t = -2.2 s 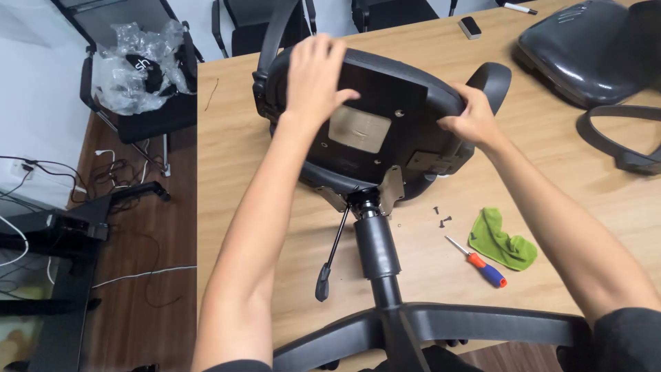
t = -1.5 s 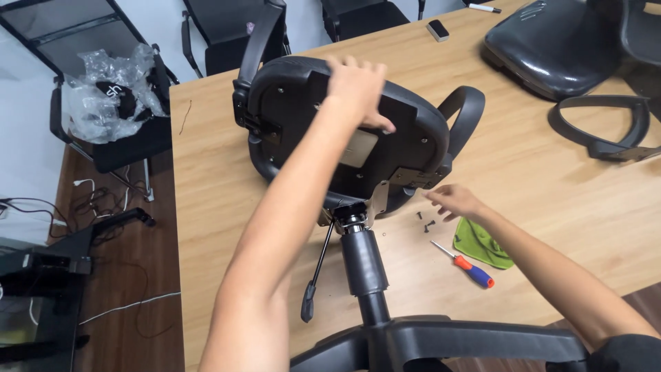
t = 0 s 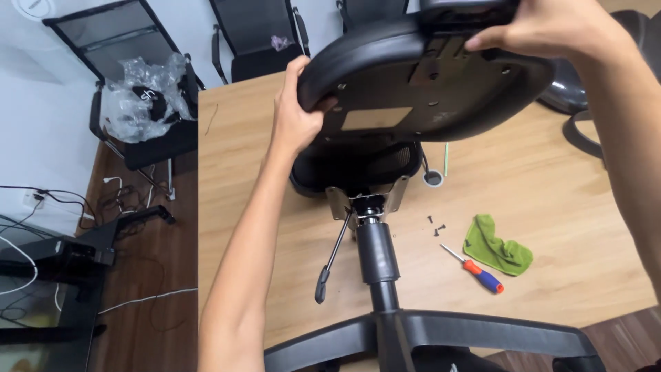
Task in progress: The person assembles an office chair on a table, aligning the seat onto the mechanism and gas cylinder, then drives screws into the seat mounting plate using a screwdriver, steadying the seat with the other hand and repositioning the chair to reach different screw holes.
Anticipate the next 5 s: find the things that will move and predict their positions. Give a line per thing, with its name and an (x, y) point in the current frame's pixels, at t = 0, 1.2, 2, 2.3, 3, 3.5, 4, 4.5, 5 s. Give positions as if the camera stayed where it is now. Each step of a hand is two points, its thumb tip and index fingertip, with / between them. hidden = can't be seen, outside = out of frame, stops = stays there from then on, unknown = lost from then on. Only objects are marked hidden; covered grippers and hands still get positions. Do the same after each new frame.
black chair seat with armrests: (418, 77) (325, 155) (366, 136) (368, 154) (355, 146) (366, 146) (365, 137) (363, 131) (363, 131)
left hand: (332, 103)/(315, 60) (281, 199)/(266, 178) (288, 192)/(282, 178) (299, 189)/(294, 177) (297, 190)/(288, 194) (298, 180)/(285, 184) (299, 185)/(290, 195) (407, 119)/(397, 133) (460, 234)/(453, 235)
right hand: (470, 47)/(496, 8) (349, 183)/(313, 105) (408, 142)/(376, 76) (398, 157)/(377, 103) (358, 122)/(332, 83) (369, 118)/(351, 81) (380, 110)/(364, 78) (458, 143)/(456, 140) (453, 222)/(446, 211)

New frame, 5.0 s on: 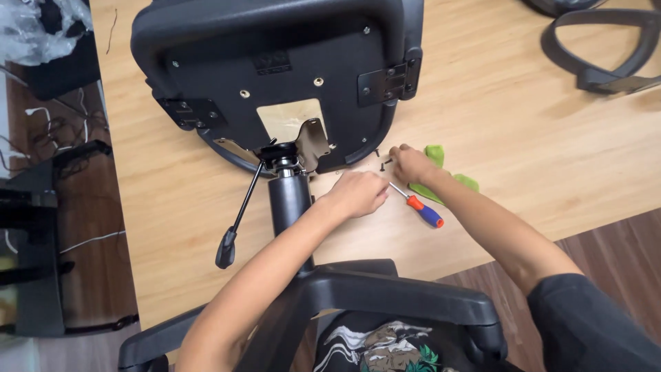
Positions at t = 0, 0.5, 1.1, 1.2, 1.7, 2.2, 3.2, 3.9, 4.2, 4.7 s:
orange and blue screwdriver: (417, 205) (417, 205) (417, 205) (417, 205) (417, 205) (417, 205) (341, 189) (332, 185) stops
small black screw: (388, 162) (390, 162) (311, 124) (311, 123) (302, 117) stops
left hand: (387, 195)/(381, 195) (380, 201)/(377, 199) (284, 140)/(281, 128) (282, 144)/(276, 121) (298, 142)/(294, 120) (296, 130)/(295, 121) stops
right hand: (396, 170)/(390, 157) (392, 166)/(395, 161) (315, 136)/(319, 128) (310, 134)/(316, 128) (296, 123)/(313, 118) (396, 172)/(401, 177) (311, 179)/(331, 187) (303, 171)/(321, 182) (301, 173)/(319, 184) (300, 173)/(317, 187)

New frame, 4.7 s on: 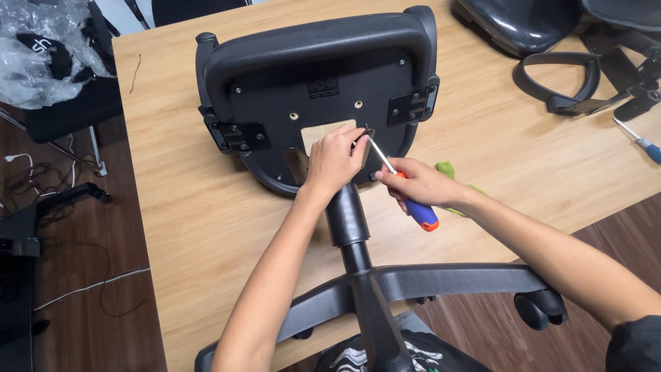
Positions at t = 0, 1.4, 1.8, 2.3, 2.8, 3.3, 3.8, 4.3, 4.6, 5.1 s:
black chair seat with armrests: (321, 99) (330, 95) (322, 99) (315, 107) (326, 108) (322, 106) stops
left hand: (365, 138)/(364, 131) (347, 79)/(348, 10) (326, 71)/(337, 30) (324, 90)/(341, 35) (328, 98)/(354, 34) (326, 95)/(348, 36) (331, 97)/(351, 47) (330, 98)/(346, 55) (332, 100)/(353, 47) (330, 99)/(348, 51)
right hand: (375, 173)/(388, 186) (381, 186)/(375, 167) (382, 171)/(374, 166) (379, 186)/(382, 181) (378, 186)/(377, 184) (380, 182)/(381, 183) (377, 184)/(377, 180) (387, 193)/(393, 184) (392, 182)/(390, 183) (399, 180)/(388, 189)

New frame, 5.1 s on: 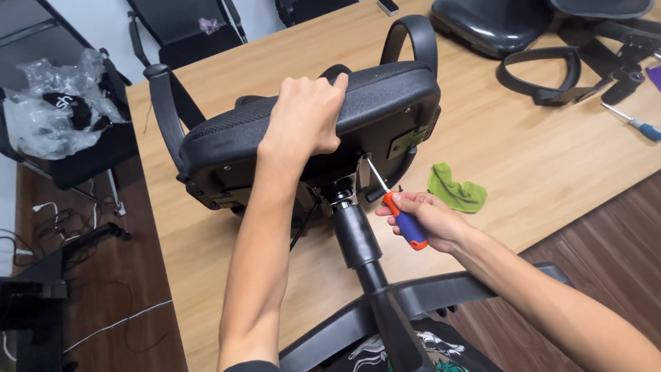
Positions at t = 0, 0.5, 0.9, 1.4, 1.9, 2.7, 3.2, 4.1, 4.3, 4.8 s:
black chair seat with armrests: (314, 138) (310, 137) (301, 133) (303, 131) (303, 131) (303, 131) (303, 131) (299, 134) (300, 134) (307, 131)
wheeled chair base with gas cylinder and mechanism: (369, 271) (369, 271) (369, 271) (369, 271) (372, 269) (365, 265) (368, 258) stops
orange and blue screwdriver: (397, 205) (405, 209) (396, 208) (398, 205) (392, 208) (386, 202) (386, 198) (384, 202) stops
left hand: (322, 128)/(333, 85) (311, 128)/(319, 90) (303, 121)/(310, 74) (324, 157)/(314, 126) (353, 258)/(346, 256) (361, 217)/(369, 229) (360, 213)/(368, 226) (299, 106)/(272, 96) (302, 117)/(276, 70) (302, 106)/(313, 73)
right hand: (394, 194)/(386, 203) (404, 199)/(390, 210) (396, 203)/(383, 209) (398, 198)/(386, 204) (393, 202)/(380, 207) (386, 193)/(374, 205) (384, 190)/(373, 201) stops

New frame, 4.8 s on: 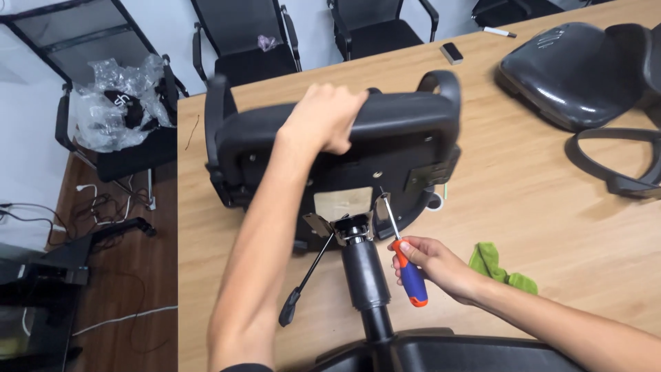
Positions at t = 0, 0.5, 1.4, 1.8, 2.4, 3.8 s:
orange and blue screwdriver: (404, 254) (405, 250) (408, 248) (410, 243) (413, 241) (400, 244)
left hand: (335, 135)/(354, 102) (329, 163)/(358, 103) (328, 167)/(360, 106) stops
right hand: (402, 243)/(390, 252) (404, 238)/(391, 249) (405, 235)/(391, 246) (408, 233)/(403, 241) (407, 239)/(409, 245) (401, 235)/(389, 242)

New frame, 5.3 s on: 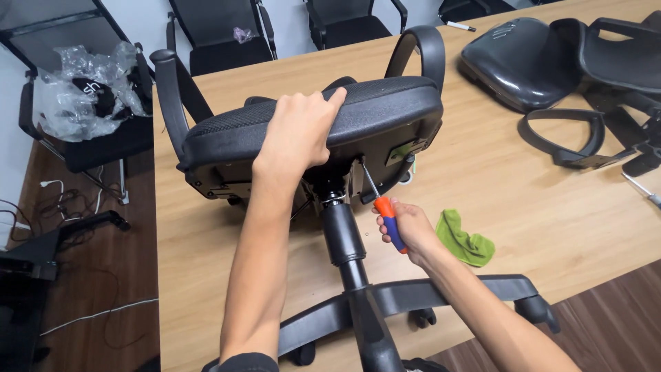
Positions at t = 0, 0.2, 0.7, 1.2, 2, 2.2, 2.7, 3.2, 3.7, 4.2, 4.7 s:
right hand: (391, 197)/(374, 212) (380, 205)/(383, 212) (378, 207)/(377, 213) (374, 212)/(375, 213) (378, 209)/(378, 212) (379, 210)/(370, 216) (368, 210)/(379, 208) (382, 195)/(375, 201) (383, 192)/(372, 205) (378, 195)/(387, 201) (385, 189)/(368, 206)

